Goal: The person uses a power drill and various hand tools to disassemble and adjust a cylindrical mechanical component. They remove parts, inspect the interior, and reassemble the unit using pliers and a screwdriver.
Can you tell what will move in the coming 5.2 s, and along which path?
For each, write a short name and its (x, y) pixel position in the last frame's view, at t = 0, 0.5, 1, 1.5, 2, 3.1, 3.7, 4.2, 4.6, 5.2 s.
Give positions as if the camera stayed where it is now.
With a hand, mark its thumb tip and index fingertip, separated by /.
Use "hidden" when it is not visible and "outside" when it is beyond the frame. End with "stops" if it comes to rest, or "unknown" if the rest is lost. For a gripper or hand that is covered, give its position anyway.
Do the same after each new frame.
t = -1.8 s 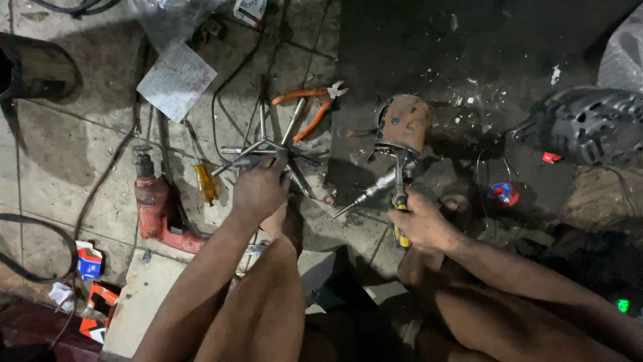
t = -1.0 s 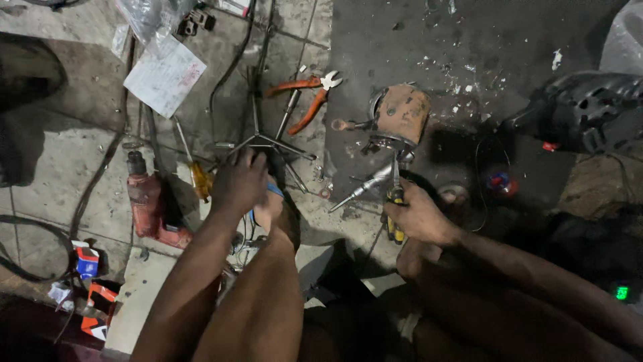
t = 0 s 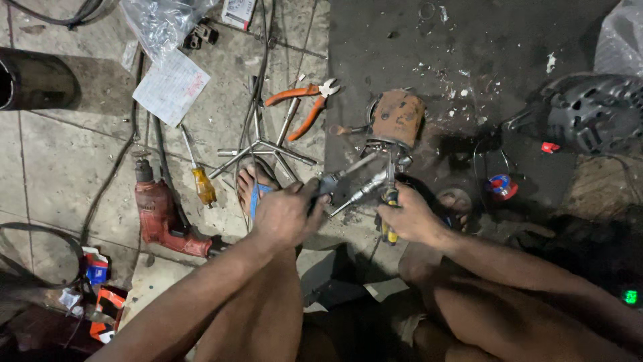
blue-handled soldering iron: (327, 183) (330, 185) (333, 187) (333, 187) (332, 188) (332, 192) (329, 194) (330, 190) (330, 192) (333, 195)
left hand: (322, 200)/(315, 185) (328, 202)/(318, 187) (332, 203)/(321, 190) (332, 204)/(320, 197) (331, 205)/(321, 194) (327, 209)/(317, 196) (327, 210)/(316, 197) (324, 209)/(315, 194) (327, 209)/(318, 196) (331, 209)/(323, 201)
right hand: (379, 208)/(375, 201) (379, 210)/(377, 203) (381, 209)/(378, 203) (381, 211)/(383, 208) (380, 212)/(381, 211) (373, 215)/(379, 219) (373, 213)/(374, 213) (371, 214)/(372, 212) (373, 212)/(372, 206) (371, 212)/(368, 203)

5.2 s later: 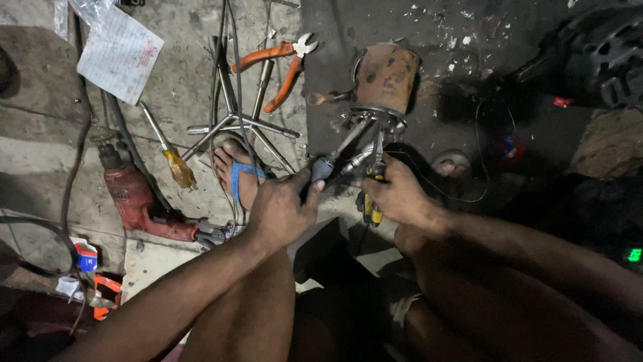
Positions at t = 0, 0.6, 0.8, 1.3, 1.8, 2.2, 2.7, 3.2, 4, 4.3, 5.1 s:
blue-handled soldering iron: (321, 168) (320, 168) (321, 167) (319, 167) (321, 167) (303, 176) (259, 170) (272, 175) (276, 175) (279, 176) (287, 157)
left hand: (319, 184)/(312, 175) (319, 183)/(308, 170) (318, 184)/(307, 171) (316, 184)/(305, 171) (319, 183)/(309, 171) (301, 195)/(287, 177) (265, 180)/(249, 164) (275, 187)/(258, 171) (279, 189)/(262, 169) (283, 190)/(268, 168) (291, 169)/(278, 148)
right hand: (364, 182)/(361, 173) (368, 182)/(365, 178) (367, 182)/(367, 181) (365, 181)/(362, 174) (366, 181)/(362, 173) (363, 182)/(360, 176) (361, 180)/(360, 175) (368, 182)/(363, 176) (367, 184)/(368, 183) (371, 182)/(369, 178) (383, 199)/(392, 160)

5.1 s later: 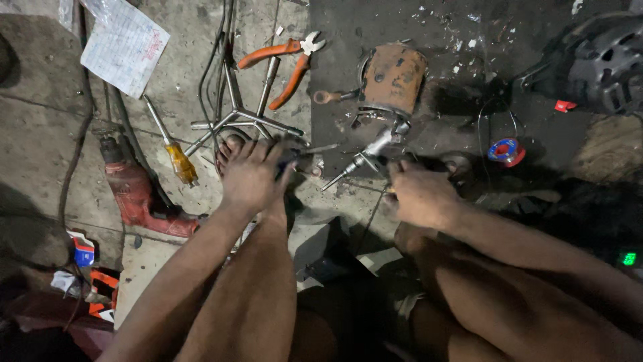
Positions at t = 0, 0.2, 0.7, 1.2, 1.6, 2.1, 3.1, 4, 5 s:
blue-handled soldering iron: (291, 155) (264, 160) (264, 160) (264, 160) (264, 160) (264, 160) (291, 153) (282, 170) (312, 178)
rusty cylindrical motor housing: (393, 80) (393, 80) (377, 97) (372, 99) (372, 98) (371, 97) (386, 85) (391, 82) (391, 82)
left hand: (292, 167)/(280, 146) (322, 148)/(316, 130) (337, 122)/(333, 106) (338, 118)/(333, 104) (339, 119)/(334, 104) (343, 119)/(337, 98) (283, 165)/(275, 140) (278, 187)/(271, 167) (316, 188)/(313, 170)
right hand: (383, 199)/(393, 160) (409, 155)/(423, 129) (398, 115)/(362, 65) (390, 137)/(363, 59) (392, 132)/(366, 60) (391, 137)/(372, 53) (400, 122)/(370, 98) (384, 189)/(381, 158) (383, 194)/(387, 191)

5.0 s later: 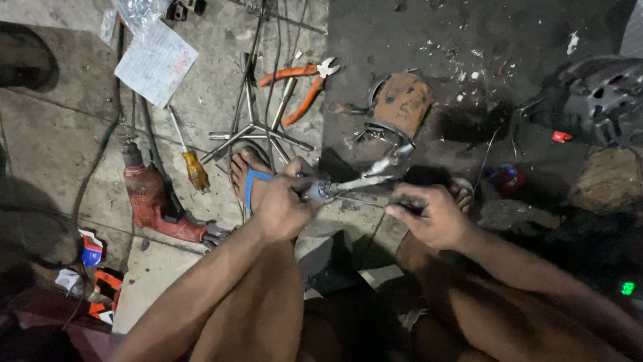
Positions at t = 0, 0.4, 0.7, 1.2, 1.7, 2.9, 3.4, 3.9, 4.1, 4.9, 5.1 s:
blue-handled soldering iron: (321, 190) (324, 172) (307, 182) (318, 174) (291, 178) (316, 159) stops
yellow and black needle-nose pliers: (397, 190) (397, 190) (397, 190) (397, 190) (397, 190) (397, 190) (397, 190) (397, 190) (397, 190) (391, 196) (386, 219)
rusty cylindrical motor housing: (400, 108) (400, 108) (400, 108) (400, 108) (400, 108) (437, 195) (440, 204) (443, 200) (460, 187) (454, 178) (468, 173)
dark green-handled screwdriver: (397, 205) (402, 197) (417, 192) (412, 175) (410, 182) hidden hidden hidden hidden hidden hidden
left hand: (322, 202)/(321, 184) (328, 193)/(316, 181) (292, 196)/(291, 173) (302, 193)/(297, 166) (278, 188)/(272, 168) (318, 192)/(335, 177) (265, 115)/(258, 103) (304, 138)/(291, 133) (323, 207)/(323, 200) (374, 213)/(388, 193) (354, 218)/(366, 210)
right hand: (387, 211)/(390, 209) (392, 203)/(397, 193) (409, 195)/(421, 185) (405, 175)/(414, 173) (401, 191)/(408, 174) (426, 241)/(436, 160) (434, 228)/(422, 178) (446, 220)/(432, 185) (459, 205)/(450, 175) (426, 202)/(471, 136) (432, 194)/(486, 134)

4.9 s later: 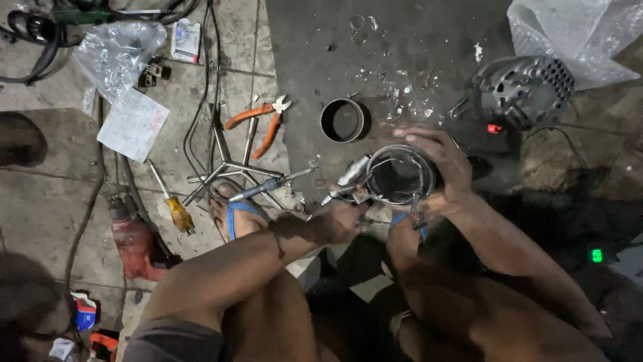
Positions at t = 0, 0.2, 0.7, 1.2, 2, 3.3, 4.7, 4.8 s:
yellow and black needle-nose pliers: (362, 206) (359, 229) (307, 270) (312, 196) (300, 203) (326, 222) (322, 232) (324, 233)
rusty cylindrical motor housing: (401, 176) (412, 170) (412, 194) (397, 192) (392, 197) (391, 205) (385, 217) (384, 219)
left hand: (358, 229)/(368, 208) (340, 237)/(350, 228) (296, 296)/(314, 266) (305, 220)/(335, 193) (311, 227)/(336, 199) (325, 236)/(337, 207) (313, 247)/(332, 224) (317, 249)/(334, 226)
right hand: (388, 204)/(407, 138) (392, 196)/(420, 135) (408, 226)/(413, 169) (388, 226)/(397, 156) (388, 235)/(388, 164) (392, 241)/(380, 177) (391, 251)/(367, 186) (394, 254)/(368, 188)

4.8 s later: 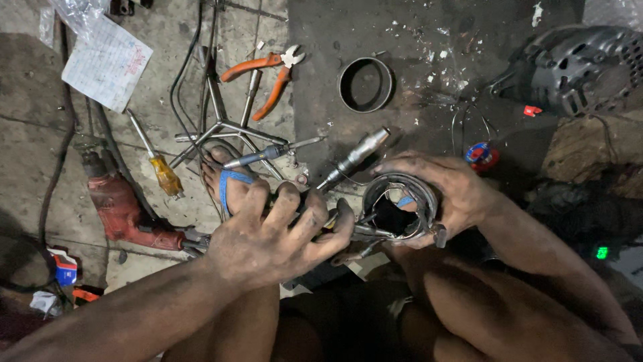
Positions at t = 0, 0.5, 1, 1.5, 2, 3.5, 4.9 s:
blue-handled soldering iron: (272, 152) (272, 152) (272, 152) (272, 152) (272, 152) (272, 175) (289, 167)
yellow and black needle-nose pliers: (337, 223) (325, 214) (296, 217) (300, 224) (291, 194) (301, 204) (301, 204)
rusty cylindrical motor housing: (400, 206) (410, 207) (403, 213) (399, 207) (393, 119) (371, 92) (371, 92)
left hand: (322, 233)/(344, 209) (316, 212)/(333, 194) (276, 221)/(293, 190) (279, 235)/(301, 201) (276, 205)/(282, 191) (269, 195)/(256, 171) (279, 183)/(275, 162)
right hand: (404, 243)/(385, 168) (434, 247)/(397, 174) (403, 216)/(399, 197) (399, 216)/(398, 212) (373, 135)/(384, 94) (389, 121)/(385, 83) (404, 190)/(402, 172)

